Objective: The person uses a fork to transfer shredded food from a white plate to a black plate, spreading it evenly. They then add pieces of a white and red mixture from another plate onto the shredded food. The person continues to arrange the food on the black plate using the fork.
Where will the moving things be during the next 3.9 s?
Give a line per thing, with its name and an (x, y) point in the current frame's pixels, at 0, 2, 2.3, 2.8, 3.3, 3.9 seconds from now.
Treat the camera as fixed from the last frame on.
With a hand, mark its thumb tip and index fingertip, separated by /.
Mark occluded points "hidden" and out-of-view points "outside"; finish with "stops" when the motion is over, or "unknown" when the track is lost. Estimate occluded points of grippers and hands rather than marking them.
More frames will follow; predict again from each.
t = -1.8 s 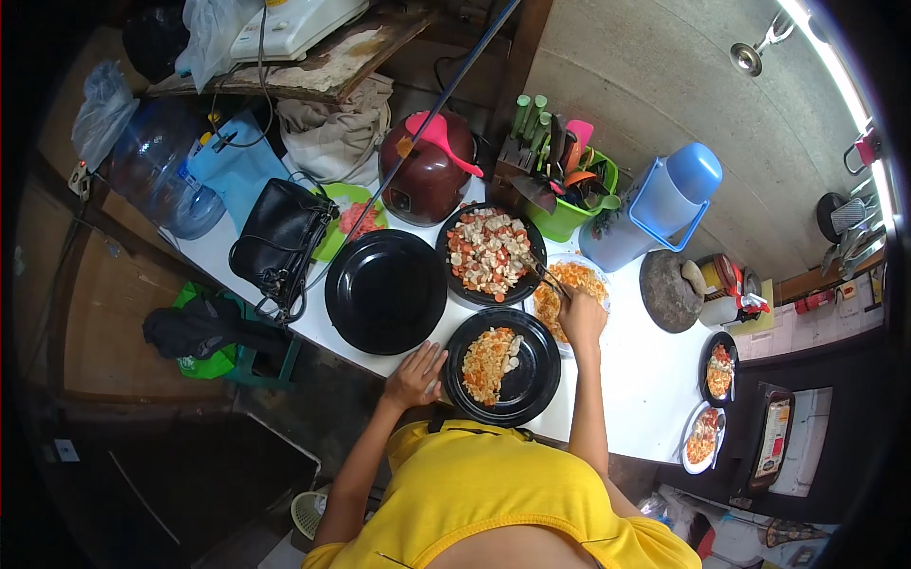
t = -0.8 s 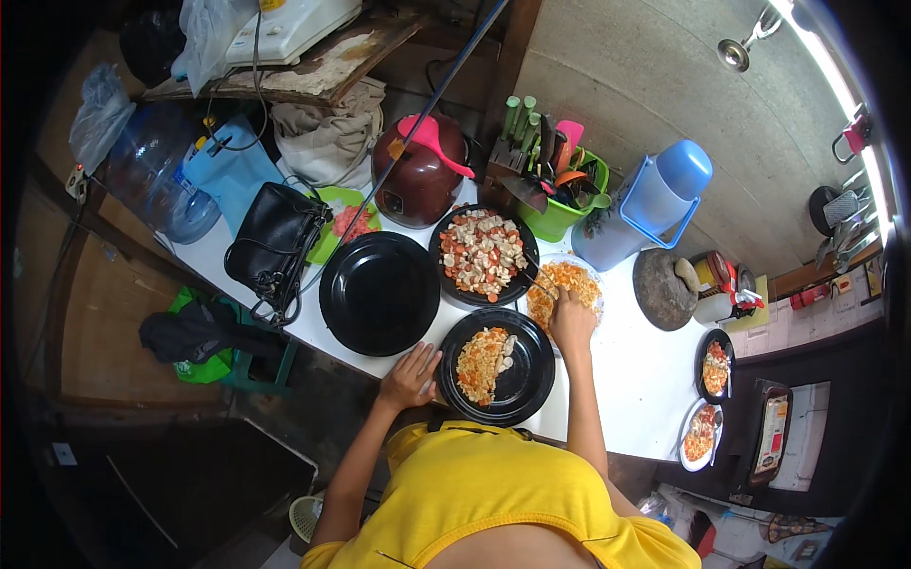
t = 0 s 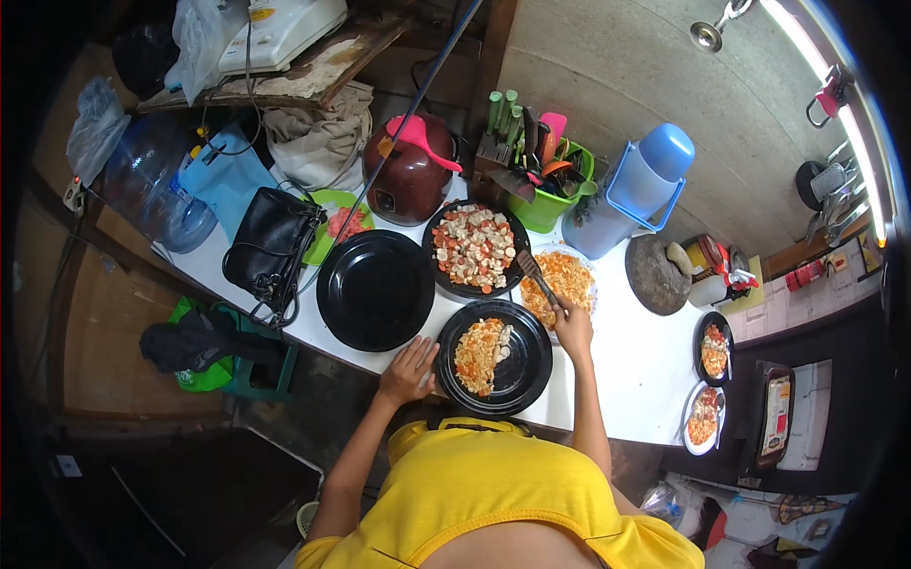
metal tongs: (542, 286) (533, 395) (528, 406) (527, 396) (533, 400) (526, 398)
right hand: (555, 306)/(554, 298) (544, 425)/(547, 413) (548, 434)/(544, 412) (541, 411)/(539, 394) (546, 414)/(546, 401) (540, 414)/(539, 401)

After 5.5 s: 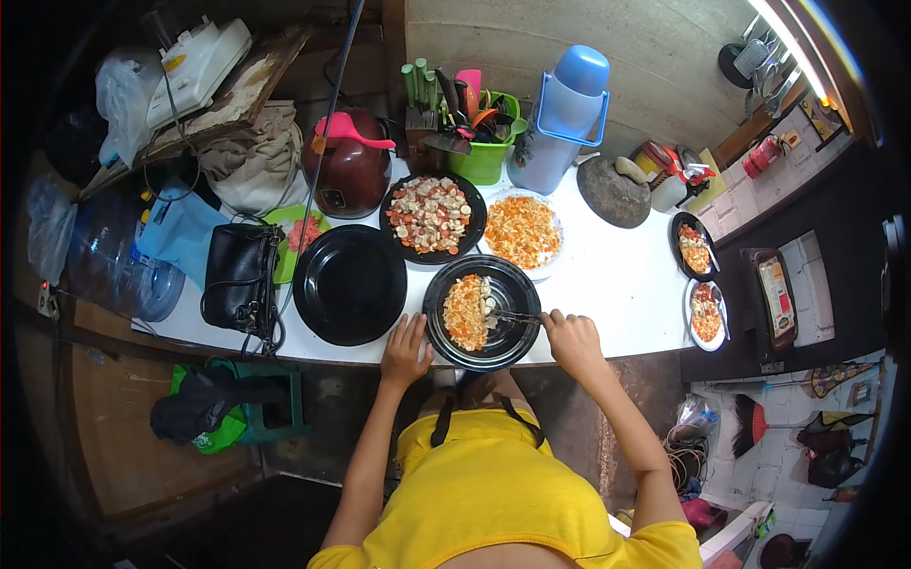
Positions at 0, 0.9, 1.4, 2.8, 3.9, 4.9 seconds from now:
metal tongs: (528, 317) (510, 292) (507, 249) (477, 225) (527, 328) (527, 322)
right hand: (556, 330)/(548, 316) (531, 308)/(529, 300) (518, 251)/(516, 238) (509, 225)/(504, 223) (548, 322)/(540, 319) (544, 323)/(536, 316)

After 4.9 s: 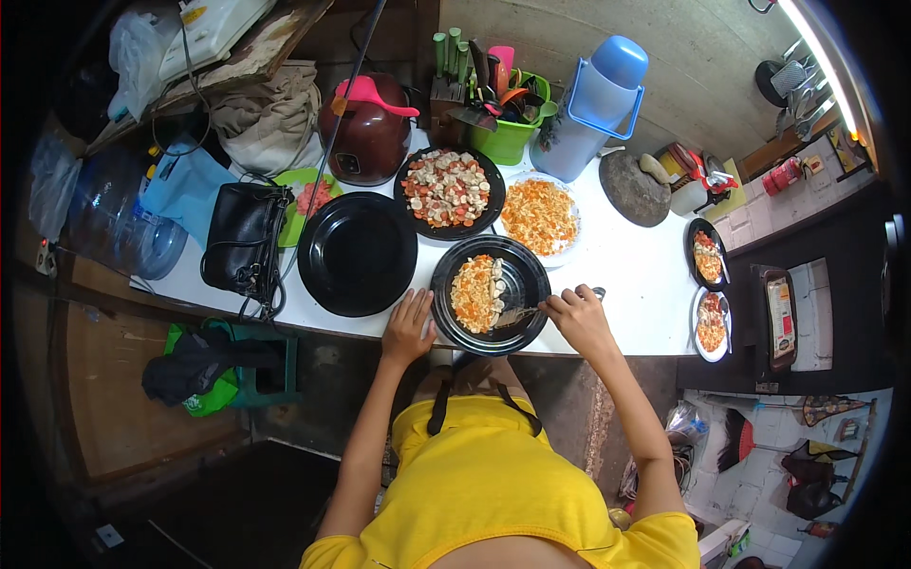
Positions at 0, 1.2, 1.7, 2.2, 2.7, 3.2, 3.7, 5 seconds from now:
metal tongs: (535, 310) (549, 238) (520, 204) (508, 194) (464, 199) (455, 208) (465, 200) (532, 338)
right hand: (553, 312)/(545, 305) (571, 243)/(564, 233) (536, 201)/(537, 200) (523, 194)/(525, 194) (487, 200)/(481, 192) (468, 210)/(468, 205) (480, 208)/(475, 198) (555, 359)/(552, 341)

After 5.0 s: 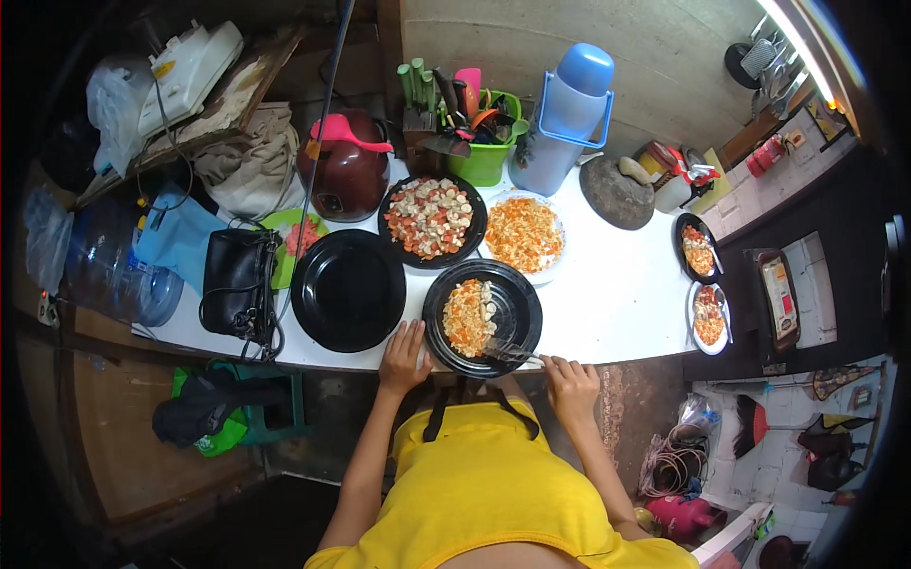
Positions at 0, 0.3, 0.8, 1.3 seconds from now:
metal tongs: (528, 357) (539, 357) (543, 346) (549, 338)
right hand: (553, 375)/(547, 358) (564, 375)/(560, 359) (561, 354)/(556, 341) (566, 347)/(561, 334)

